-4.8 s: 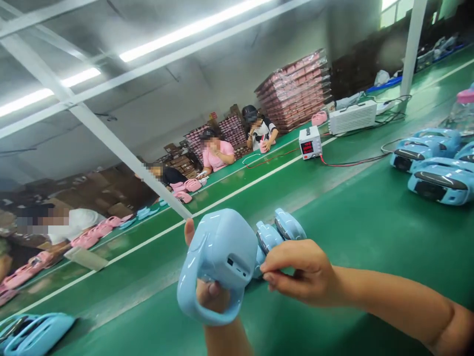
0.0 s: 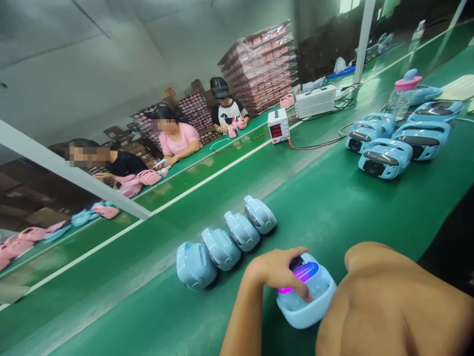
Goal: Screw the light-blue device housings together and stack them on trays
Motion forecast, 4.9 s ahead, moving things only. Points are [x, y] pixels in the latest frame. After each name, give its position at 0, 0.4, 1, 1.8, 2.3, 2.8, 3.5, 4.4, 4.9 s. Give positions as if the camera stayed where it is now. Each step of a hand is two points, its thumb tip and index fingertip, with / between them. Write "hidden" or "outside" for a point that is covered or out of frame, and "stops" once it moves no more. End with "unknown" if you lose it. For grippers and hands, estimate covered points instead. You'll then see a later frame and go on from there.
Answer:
light-blue speaker with handle: [305, 291] [286, 277] stops
light-blue speaker with handle: [196, 265] [196, 265] [189, 271] [192, 270] [199, 265] [212, 236] hidden [218, 176] [257, 177]
light-blue speaker with handle: [221, 248] [221, 248] [221, 248] [221, 248] [221, 248] [221, 248] [221, 248] [221, 248] [207, 244]
left hand: [303, 294]/[307, 249] [238, 243]/[238, 229] [191, 261]/[191, 255] unknown

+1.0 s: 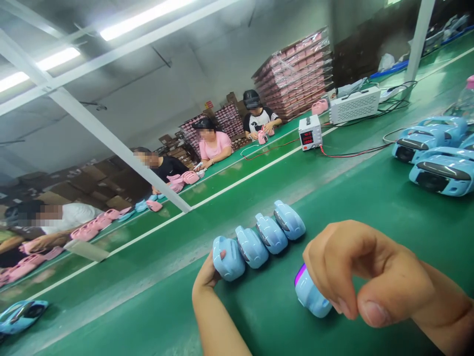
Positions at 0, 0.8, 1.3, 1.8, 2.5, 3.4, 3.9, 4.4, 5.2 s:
light-blue speaker with handle: [228, 258] [243, 251] [275, 237] [270, 223] hidden [268, 179] [289, 182] stops
light-blue speaker with handle: [251, 246] [251, 246] [251, 246] [251, 246] [251, 246] [251, 246] [239, 238] [230, 232] [246, 233]
right hand: [372, 335]/[374, 326] [268, 246]/[260, 194] [278, 246]/[266, 195] [271, 224]/[264, 200] [276, 202]/[272, 201] [266, 186]/[272, 188] [282, 177]/[285, 180] [254, 214]/[248, 207] [256, 233]/[249, 202]

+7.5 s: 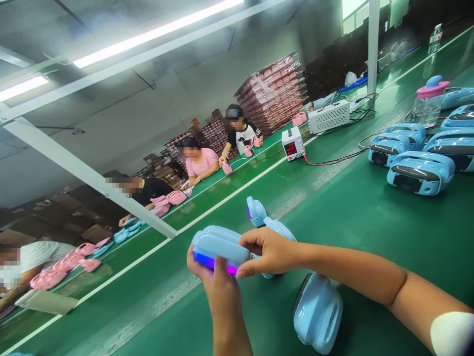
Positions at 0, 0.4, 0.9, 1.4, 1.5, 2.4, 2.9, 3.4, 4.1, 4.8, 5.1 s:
light-blue speaker with handle: [220, 251] [252, 201] [275, 199] [254, 217] stops
light-blue speaker with handle: [263, 264] [263, 264] [263, 255] [230, 248] [219, 247] [226, 270] [222, 257] [211, 265] [229, 248] [274, 183] [280, 196]
left hand: [220, 244]/[192, 243] [239, 239]/[222, 234] [257, 247]/[251, 240] [228, 242]/[230, 237] [219, 245]/[220, 236] [227, 265]/[216, 230] [225, 249]/[205, 233] [217, 249]/[201, 235] [233, 244]/[205, 235] [272, 237]/[264, 233] [279, 240]/[267, 233]
right hand: [236, 283]/[244, 266] [254, 197]/[257, 198] [274, 198]/[279, 200] [250, 223]/[246, 216] [245, 236]/[238, 220] [244, 266]/[238, 238] [237, 247]/[241, 248] [250, 223]/[249, 222] [236, 281]/[255, 258] [262, 192]/[272, 193] [274, 196]/[279, 198]

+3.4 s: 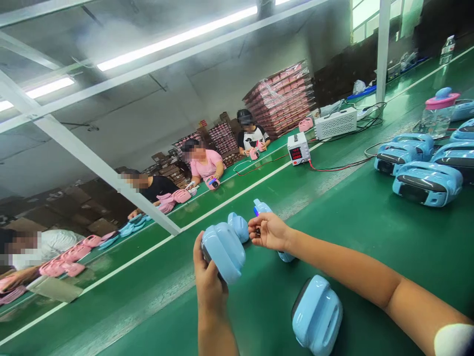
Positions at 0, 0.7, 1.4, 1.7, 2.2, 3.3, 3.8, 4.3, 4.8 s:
light-blue speaker with handle: [223, 252] [237, 241] [279, 185] [284, 198] [273, 208] stops
light-blue speaker with handle: [286, 254] [286, 254] [283, 240] [283, 239] [274, 239] [241, 246] [230, 245] [214, 248] [231, 244]
left hand: [221, 246]/[206, 232] [236, 242]/[210, 233] [274, 239]/[266, 235] [281, 243]/[269, 236] [275, 251]/[262, 232] [240, 251]/[225, 228] [233, 249]/[207, 229] [213, 246]/[201, 235] [231, 239]/[219, 232]
right hand: [253, 223]/[252, 222] [238, 278]/[258, 257] [266, 194]/[276, 196] [277, 199]/[282, 201] [263, 204]/[266, 198] [252, 249]/[243, 219] [242, 242]/[247, 242] [255, 226]/[255, 222] [237, 271]/[243, 256]

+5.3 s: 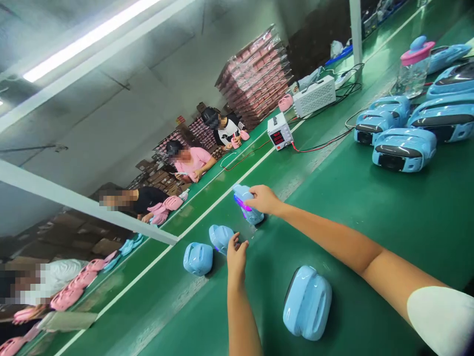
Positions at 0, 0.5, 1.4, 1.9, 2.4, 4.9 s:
light-blue speaker with handle: [307, 303] [307, 303] [318, 311] [211, 283] [218, 285] [257, 203]
light-blue speaker with handle: [247, 213] [251, 208] [215, 245] stops
light-blue speaker with handle: [249, 204] [262, 192] [261, 199] [235, 226] stops
left hand: [246, 240]/[238, 233] [252, 209]/[247, 207] [322, 328]/[299, 269] unknown
right hand: [245, 203]/[252, 203] [260, 191]/[265, 193] [254, 189]/[257, 189] [224, 280]/[217, 235] [225, 282]/[213, 241] [272, 189]/[275, 185]

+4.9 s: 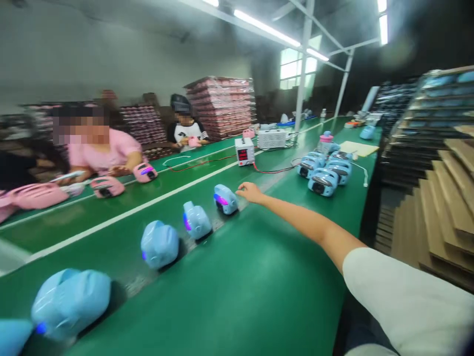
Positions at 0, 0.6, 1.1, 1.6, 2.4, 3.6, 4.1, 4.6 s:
light-blue speaker with handle: [322, 182] [325, 181] [260, 222] [247, 266] [258, 273] hidden hidden hidden
light-blue speaker with handle: [308, 167] [308, 167] [308, 167] [308, 167] [308, 167] [308, 167] [309, 165] [267, 182]
light-blue speaker with handle: [316, 159] [316, 159] [316, 159] [316, 159] [316, 159] hidden [316, 155] [282, 183]
right hand: [242, 191]/[244, 189] [321, 175]/[323, 167] [260, 212]/[271, 207] [229, 208]/[220, 200] [244, 243]/[243, 245] [307, 162]/[315, 148] [307, 158]/[311, 158] [271, 173]/[273, 176]

